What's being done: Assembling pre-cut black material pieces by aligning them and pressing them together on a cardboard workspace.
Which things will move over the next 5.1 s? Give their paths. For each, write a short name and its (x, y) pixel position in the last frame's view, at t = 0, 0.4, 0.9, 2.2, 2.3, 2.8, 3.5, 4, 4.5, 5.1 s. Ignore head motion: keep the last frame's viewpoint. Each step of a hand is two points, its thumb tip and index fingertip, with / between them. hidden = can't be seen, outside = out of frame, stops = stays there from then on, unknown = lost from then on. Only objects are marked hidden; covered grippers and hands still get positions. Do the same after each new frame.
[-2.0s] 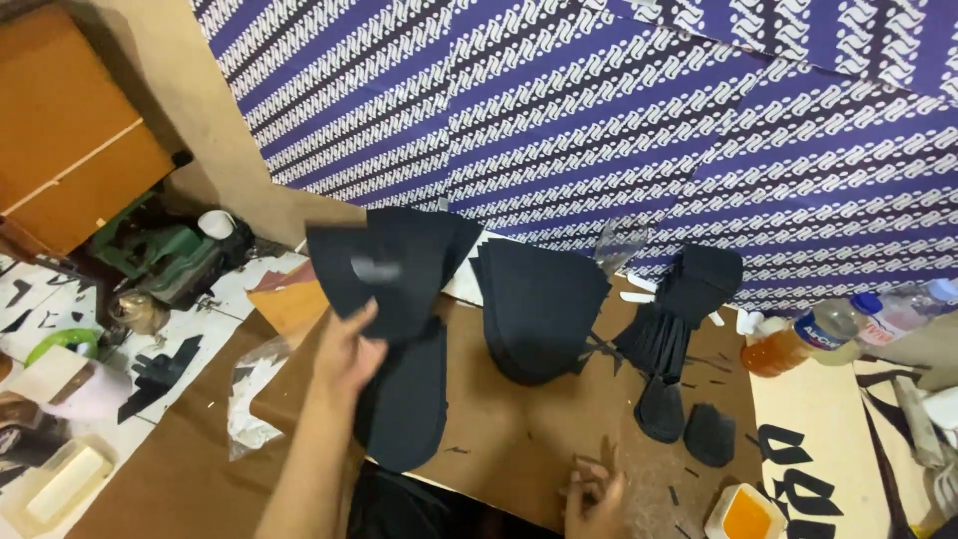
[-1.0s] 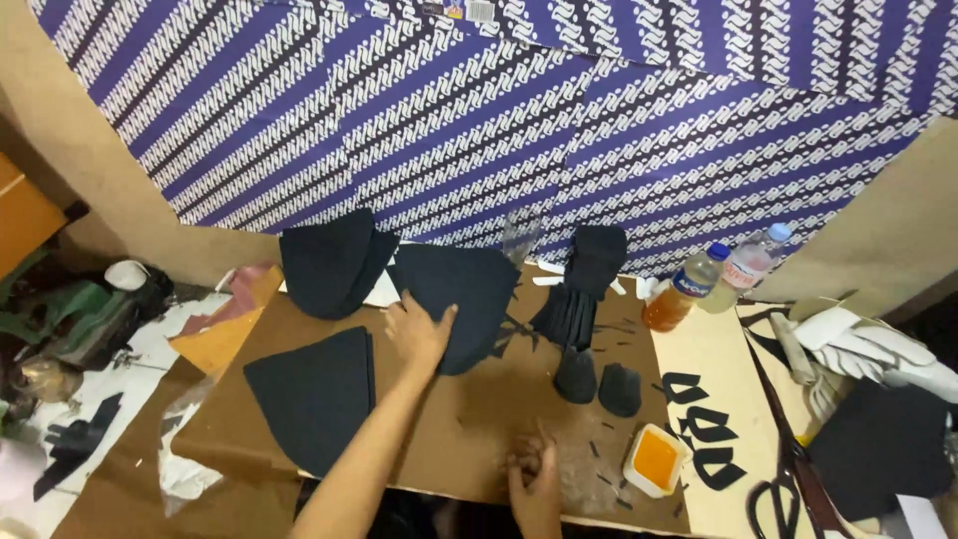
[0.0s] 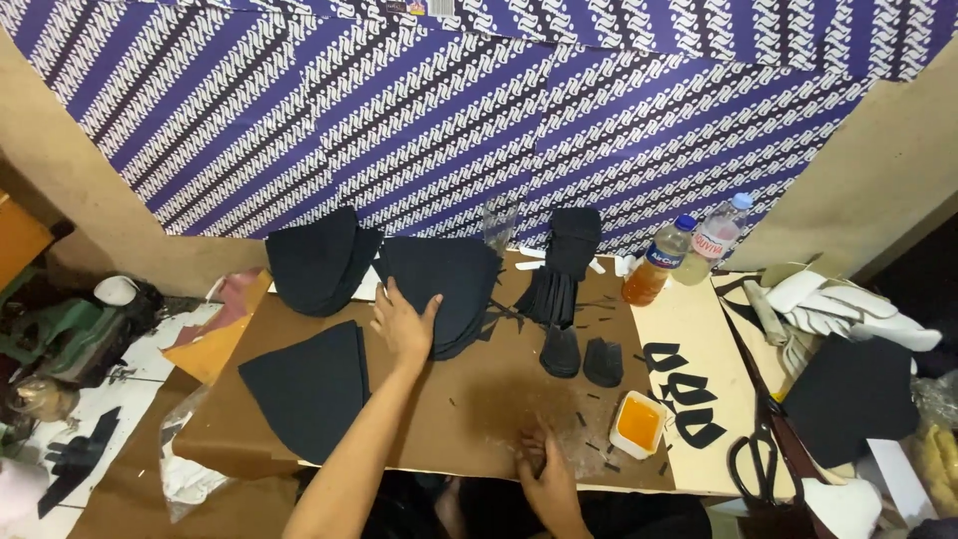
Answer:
black rounded fabric panel: (440, 292) (440, 288) (441, 279) (482, 437) (484, 433) (483, 432) (487, 425) stops
left hand: (438, 298)/(391, 281) (418, 300)/(391, 277) (406, 295)/(397, 286) (448, 423)/(438, 410) (449, 423)/(447, 406) (448, 425)/(429, 382) (448, 418)/(454, 400) (454, 418)/(456, 398) stops
right hand: (521, 462)/(536, 419) (523, 468)/(535, 423) (522, 466)/(540, 420) (605, 424)/(628, 421) (610, 425)/(626, 426) (619, 434)/(627, 442) (612, 448)/(626, 446) (614, 454)/(628, 447) (610, 449)/(624, 463) (492, 428)/(479, 405)

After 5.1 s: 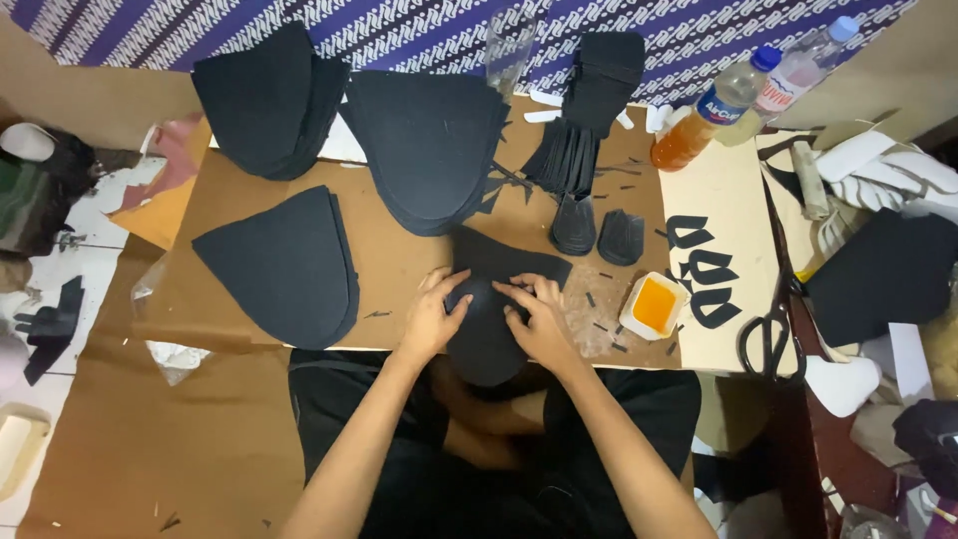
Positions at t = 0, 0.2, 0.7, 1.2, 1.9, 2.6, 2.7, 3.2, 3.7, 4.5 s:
left hand: (469, 298)/(471, 271) (468, 298)/(472, 273) (470, 297)/(473, 273) (471, 296)/(473, 270) (458, 274)/(479, 266) (490, 255)/(503, 253) (478, 262)/(489, 254) (455, 323)/(412, 293) (459, 326)/(419, 289) (451, 302)/(419, 266)
right hand: (509, 310)/(494, 286) (508, 308)/(493, 286) (504, 306)/(492, 286) (500, 322)/(486, 309) (536, 318)/(500, 297) (521, 328)/(490, 302) (521, 328)/(492, 300) (498, 321)/(477, 296) (491, 325)/(475, 306) (487, 321)/(469, 295)

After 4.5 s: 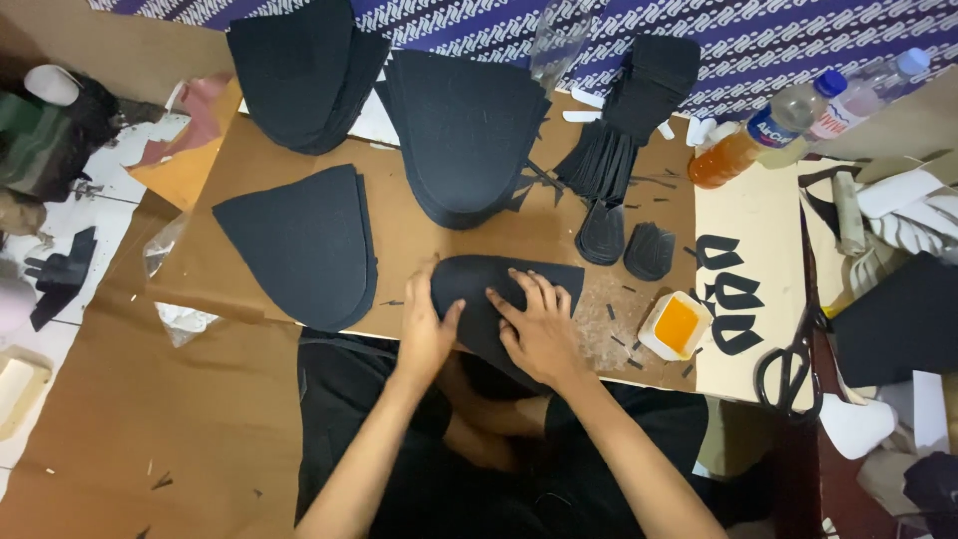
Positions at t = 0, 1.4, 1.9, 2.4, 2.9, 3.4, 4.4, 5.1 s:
left hand: (467, 300)/(438, 260) (475, 274)/(478, 249) (476, 276)/(483, 255) stops
right hand: (503, 322)/(486, 293) (512, 327)/(497, 294) (506, 327)/(486, 292) (517, 316)/(493, 290) (522, 317)/(498, 294) (515, 322)/(492, 308) (527, 318)/(509, 297) (516, 342)/(492, 322)

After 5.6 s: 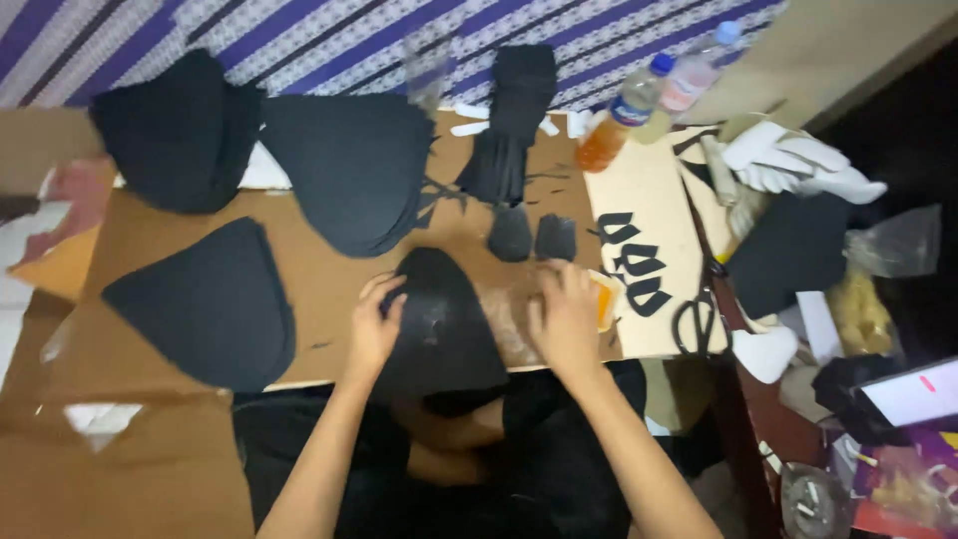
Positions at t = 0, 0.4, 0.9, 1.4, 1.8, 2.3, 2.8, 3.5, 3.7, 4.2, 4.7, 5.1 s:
small black U-shaped piece: (618, 228) (616, 235) (613, 223) (476, 323) (453, 355) (449, 360) (446, 333) (445, 324) stops
left hand: (401, 297)/(407, 277) (411, 298)/(420, 281) (418, 299)/(426, 283) (419, 301)/(445, 292) (447, 353)/(451, 342) (430, 350)/(430, 354) (424, 321)/(422, 327) (424, 315)/(418, 323) (425, 316)/(419, 324) (425, 316)/(417, 324) (427, 317)/(440, 299) (429, 316)/(441, 306)
right hand: (533, 300)/(527, 282) (618, 251)/(627, 221) (616, 234)/(614, 208) (495, 309)/(489, 267) (475, 347)/(491, 304) (464, 350)/(479, 322) (467, 324)/(479, 308) (463, 314)/(481, 300) stops

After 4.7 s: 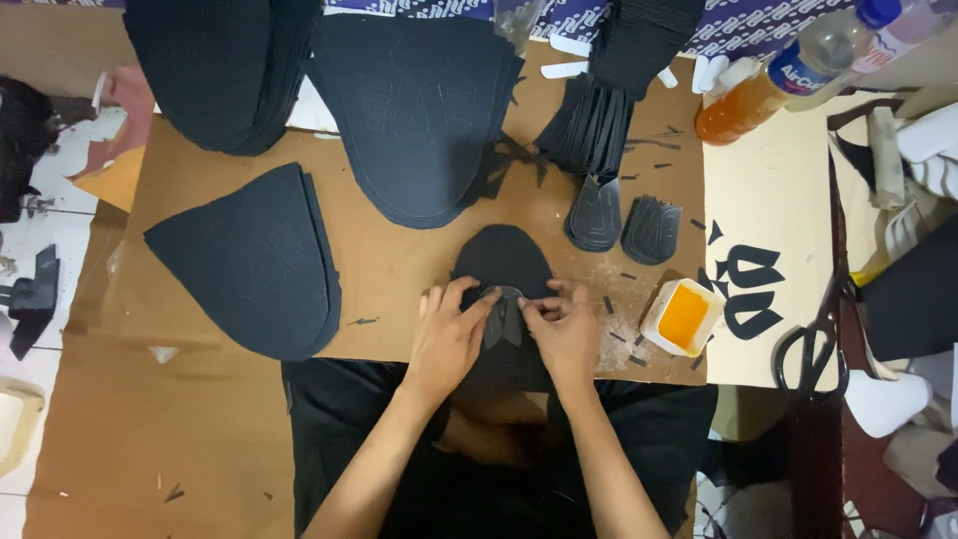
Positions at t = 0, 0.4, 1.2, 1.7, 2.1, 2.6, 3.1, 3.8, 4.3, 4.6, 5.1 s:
left hand: (483, 311)/(501, 292) (485, 309)/(501, 298) (492, 320)/(500, 296) (479, 310)/(487, 290) (487, 315)/(489, 293) (478, 308)/(494, 292) (486, 318)/(492, 306) (497, 337)/(507, 302) (500, 332)/(518, 307) (499, 333)/(521, 309) (524, 318)/(518, 306)
right hand: (524, 305)/(550, 291) (527, 307)/(553, 291) (525, 308)/(553, 285) (555, 304)/(554, 277) (538, 310)/(543, 280) (520, 311)/(542, 280) (512, 351)/(534, 300) (519, 344)/(547, 313) (518, 347)/(553, 314) (529, 346)/(560, 316) (537, 345)/(561, 314)

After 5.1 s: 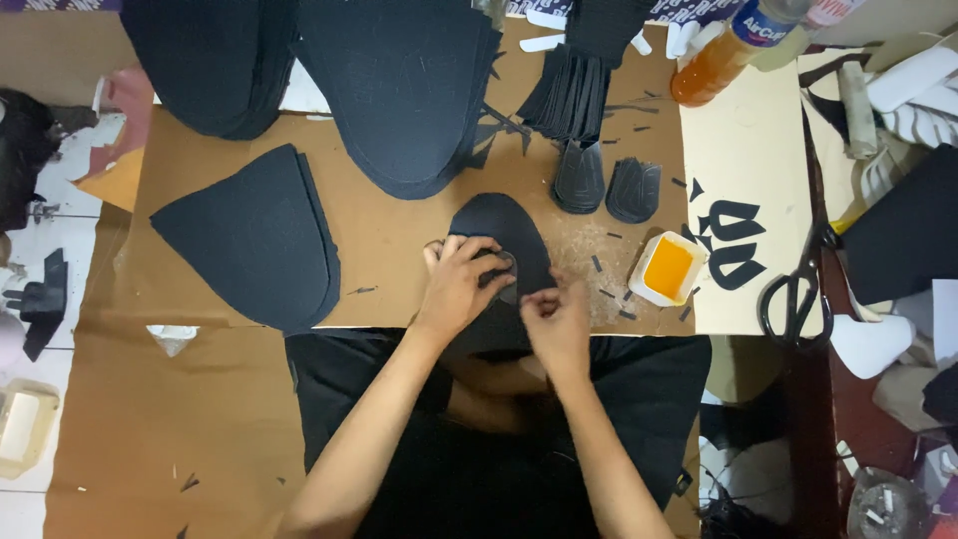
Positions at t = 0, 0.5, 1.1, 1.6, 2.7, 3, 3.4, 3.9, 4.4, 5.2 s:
left hand: (515, 278)/(509, 268) (517, 285)/(508, 266) (517, 284)/(509, 267) (516, 295)/(507, 265) (489, 292)/(480, 249) (489, 295)/(481, 248) (483, 296)/(477, 246) (483, 295)/(487, 258) (485, 292)/(478, 245) (479, 290)/(453, 236)
right hand: (529, 305)/(552, 275) (549, 301)/(568, 269) (549, 299)/(565, 269) (548, 298)/(573, 265) (496, 271)/(535, 234) (495, 270)/(534, 231) (497, 284)/(523, 225) (503, 284)/(505, 232) (495, 325)/(505, 273) (503, 278)/(496, 218)

